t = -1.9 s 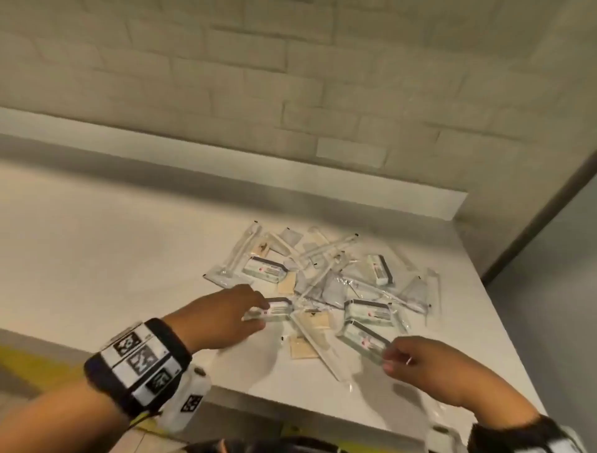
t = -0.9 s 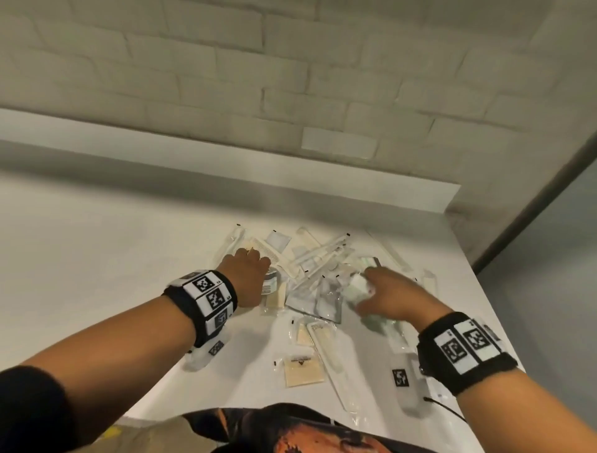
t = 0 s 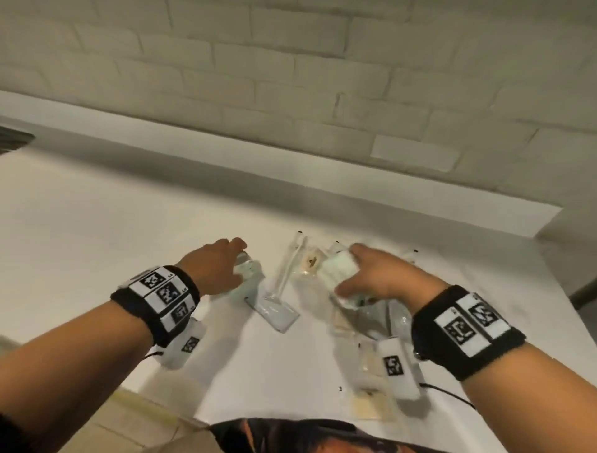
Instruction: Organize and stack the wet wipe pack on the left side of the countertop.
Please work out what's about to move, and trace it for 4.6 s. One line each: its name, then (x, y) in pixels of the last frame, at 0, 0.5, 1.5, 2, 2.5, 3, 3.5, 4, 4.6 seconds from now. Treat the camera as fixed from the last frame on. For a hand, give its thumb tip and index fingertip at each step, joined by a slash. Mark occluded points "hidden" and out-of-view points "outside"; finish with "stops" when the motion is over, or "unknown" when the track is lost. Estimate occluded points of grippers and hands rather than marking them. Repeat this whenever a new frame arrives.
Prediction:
teal wet wipe pack: (246, 278) (225, 277) (237, 271) (216, 292) (215, 303) stops
teal wet wipe pack: (248, 267) (228, 288) (250, 306) (253, 266) (230, 285) (237, 284) (242, 286) (245, 289) (244, 292)
teal wet wipe pack: (337, 271) (283, 271) (302, 271) (302, 271) (302, 271) (297, 271) (259, 264) (254, 271) (252, 272)
teal wet wipe pack: hidden hidden hidden hidden hidden hidden hidden (299, 272) (271, 253)
left hand: (243, 277)/(245, 242) (217, 305)/(233, 265) (242, 265)/(248, 260) (218, 287)/(224, 280) (220, 299)/(218, 274) (225, 297)/(237, 275) (226, 287)/(239, 275) (232, 301)/(263, 258) (232, 298)/(254, 270)
right hand: (336, 292)/(340, 262) (293, 290)/(295, 262) (271, 291)/(274, 304) (262, 282)/(264, 263) (246, 289)/(246, 280) (299, 290)/(314, 258) (261, 255)/(264, 250) (288, 283)/(313, 252) (275, 246)/(273, 240)

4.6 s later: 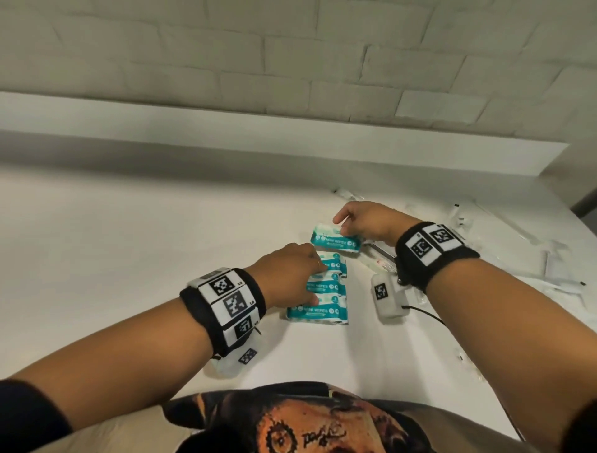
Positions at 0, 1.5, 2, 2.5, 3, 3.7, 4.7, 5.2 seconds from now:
teal wet wipe pack: (318, 312) (318, 312) (318, 312) (330, 302) (326, 216) (312, 186) (313, 188) (315, 193)
teal wet wipe pack: (326, 289) (326, 289) (326, 289) (335, 284) (329, 208) (318, 180) stops
teal wet wipe pack: (331, 265) (331, 265) (331, 265) (337, 261) (328, 190) (324, 166) (315, 164) (314, 167)
teal wet wipe pack: (336, 239) (328, 244) (327, 244) (316, 236) (312, 176) (318, 151) stops
teal wet wipe pack: (378, 253) (324, 217) (315, 229) (316, 223) (311, 167) (315, 145) stops
left hand: (323, 297)/(329, 261) (329, 291)/(327, 247) (331, 293)/(327, 245) (322, 304)/(340, 248) (319, 224)/(328, 190) (330, 156)/(321, 148) (291, 153)/(311, 164) (295, 151)/(321, 165)
right hand: (341, 231)/(335, 225) (332, 224)/(324, 203) (331, 228)/(318, 222) (331, 211)/(320, 217) (326, 167)/(319, 172) (343, 140)/(342, 135) (340, 154)/(336, 171) (326, 208)/(322, 167)

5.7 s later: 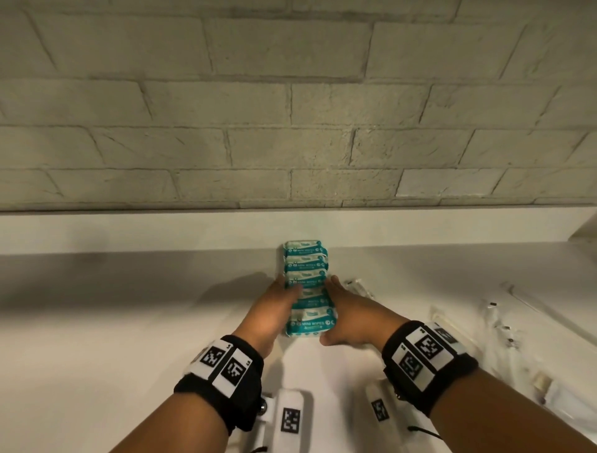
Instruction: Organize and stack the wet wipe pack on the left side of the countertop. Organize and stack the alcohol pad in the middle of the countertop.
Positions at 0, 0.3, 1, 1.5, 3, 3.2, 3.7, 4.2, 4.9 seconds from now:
teal wet wipe pack: (311, 323) (313, 323) (323, 324) (325, 328) (317, 325) stops
teal wet wipe pack: (312, 300) (309, 299) (320, 303) (326, 304) (313, 303) stops
bunch of white alcohol pad sachets: hidden hidden hidden hidden (532, 442) (532, 442) (543, 442) (438, 383) (416, 442)
left hand: (305, 283)/(315, 274) (303, 324)/(301, 278) (315, 332)/(315, 276) (334, 359)/(320, 285) (442, 346)/(406, 324) (446, 335)/(392, 328) (450, 378)/(410, 342) (515, 411)/(482, 386) outside
right hand: (320, 338)/(314, 275) (317, 341)/(313, 282) (304, 273)/(309, 251) (357, 335)/(340, 301) (588, 426)/(585, 380) (592, 426)/(582, 391) outside/(544, 412) outside/(588, 415) outside/(564, 422)

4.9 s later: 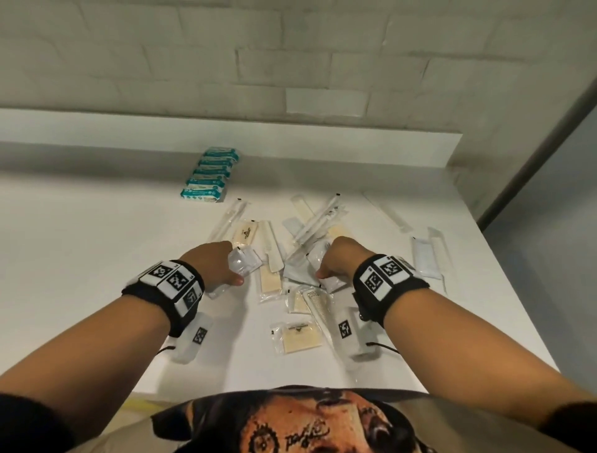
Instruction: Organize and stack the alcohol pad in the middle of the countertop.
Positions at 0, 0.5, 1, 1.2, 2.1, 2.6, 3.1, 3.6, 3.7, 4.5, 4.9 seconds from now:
bunch of white alcohol pad sachets: (244, 261) (290, 266) (312, 251) (343, 317) (332, 254) (297, 236) (315, 198) (266, 179) (262, 170) (226, 182) (207, 186)
white comb in clear wrapper: (326, 329) (326, 329) (326, 329) (342, 358) (331, 290) stops
left hand: (243, 280)/(229, 260) (272, 266)/(267, 263) (315, 259)/(314, 251) (340, 348)/(353, 325) (349, 264)/(336, 258) (309, 213)/(316, 227) (302, 174)/(337, 179) (274, 171)/(291, 173) (259, 157)/(288, 162) (222, 199)/(223, 185) (201, 192)/(215, 184)
right hand: (317, 269)/(337, 255) (438, 257)/(434, 254) (424, 307)/(422, 300) (438, 291)/(435, 288) (429, 259)/(428, 264) (395, 269)/(407, 243) (316, 183)/(314, 184) (313, 159)/(323, 158) (309, 163)/(295, 160) (256, 197)/(254, 175) (245, 191)/(258, 184)

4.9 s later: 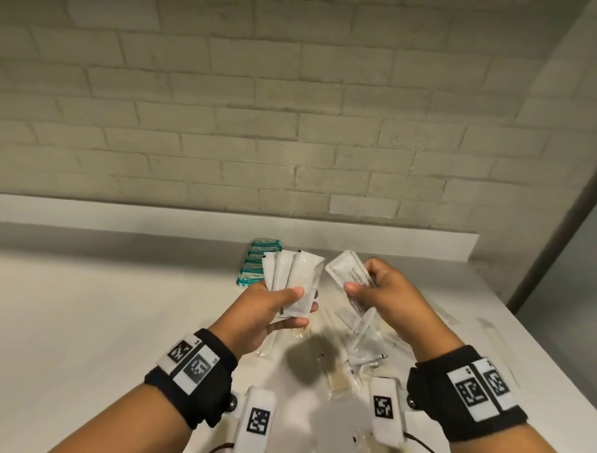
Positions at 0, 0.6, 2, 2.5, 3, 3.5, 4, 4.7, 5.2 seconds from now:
bunch of white alcohol pad sachets: (293, 280) (327, 259) (392, 267) (395, 276) (429, 277) (408, 251) (410, 264) (464, 290) (447, 259)
left hand: (302, 288)/(310, 280) (351, 266)/(350, 260) (382, 273)/(393, 267) (375, 262)/(371, 254) (352, 244)/(350, 244) (404, 286)/(409, 282) (391, 265)/(393, 264) (372, 261)/(366, 254) (406, 271)/(403, 262)
right hand: (342, 289)/(351, 282) (398, 295)/(384, 284) (405, 271)/(410, 246) (418, 299)/(405, 277) (416, 276)/(408, 268) (395, 248)/(404, 230) (400, 264)/(395, 247) (448, 287)/(441, 272) (449, 249)/(430, 239)

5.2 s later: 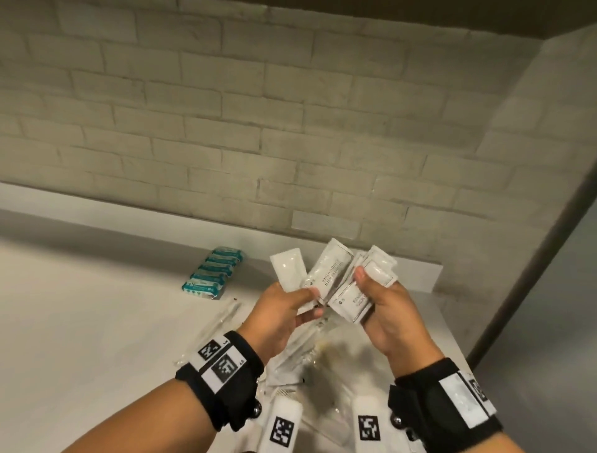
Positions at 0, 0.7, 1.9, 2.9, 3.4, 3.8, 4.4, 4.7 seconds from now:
bunch of white alcohol pad sachets: (359, 284) (364, 326) (339, 315) (309, 326) (286, 325) (258, 288) (263, 297) (267, 283)
left hand: (318, 292)/(320, 283) (309, 301)/(313, 293) (317, 293)/(320, 300) (306, 269)/(339, 304) (301, 309)/(309, 311) (265, 286)/(276, 277) (257, 272)/(264, 282) (263, 266)/(259, 276)
right hand: (355, 273)/(346, 261) (353, 312)/(354, 297) (322, 297)/(324, 294) (298, 379)/(315, 265) (272, 365)/(290, 254) (269, 292)/(299, 252) (269, 299)/(272, 300) (273, 280)/(276, 288)

